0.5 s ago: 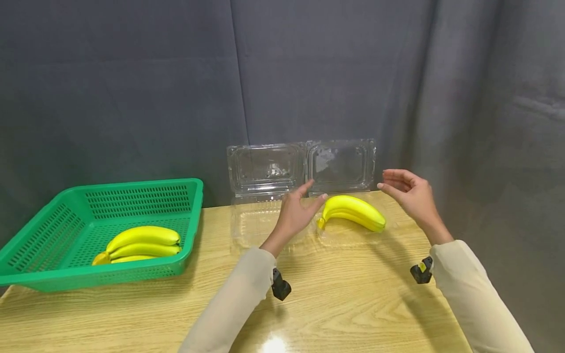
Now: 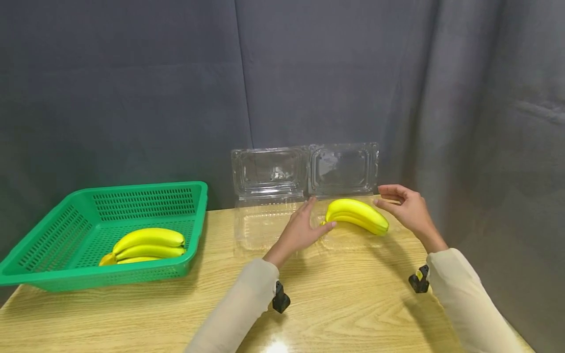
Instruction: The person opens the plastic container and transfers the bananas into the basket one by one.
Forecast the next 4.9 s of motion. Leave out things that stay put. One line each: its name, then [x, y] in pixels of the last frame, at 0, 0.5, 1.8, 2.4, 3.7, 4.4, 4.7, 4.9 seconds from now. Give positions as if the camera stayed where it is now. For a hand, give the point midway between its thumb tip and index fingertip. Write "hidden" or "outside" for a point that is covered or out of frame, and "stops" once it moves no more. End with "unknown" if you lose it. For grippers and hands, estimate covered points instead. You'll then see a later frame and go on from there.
yellow banana bunch: [357, 214] [357, 214] [355, 214] [356, 213] [359, 201] [362, 195] stops
left hand: [324, 207] [323, 220] unknown
right hand: [371, 195] [369, 204] [366, 213] [366, 212] [371, 203] [376, 198] stops

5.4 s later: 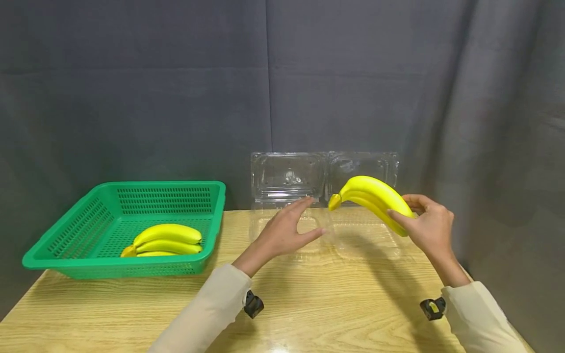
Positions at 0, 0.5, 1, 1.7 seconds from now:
yellow banana bunch: [373, 197] [362, 191] [344, 187] [310, 180]
left hand: [318, 211] [300, 207] [281, 207] [234, 199]
right hand: [390, 203] [379, 198] [363, 192] [332, 186]

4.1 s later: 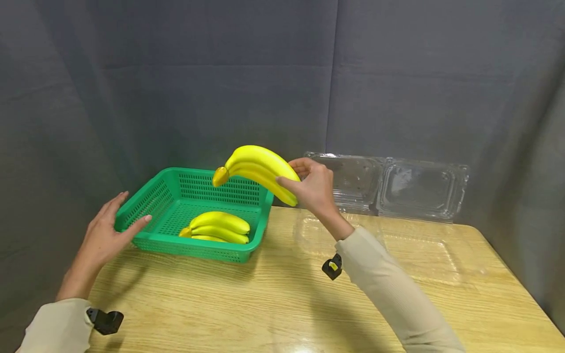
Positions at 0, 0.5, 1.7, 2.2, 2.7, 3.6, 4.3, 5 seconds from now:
yellow banana bunch: [260, 168] [250, 165] [231, 170] [223, 173] [218, 180] [223, 186] [225, 194] [224, 199]
left hand: [146, 201] [144, 208] [145, 217] [145, 219] unknown
right hand: [285, 173] [275, 171] [255, 174] [248, 177] [241, 184] [241, 188] [241, 196] [240, 199]

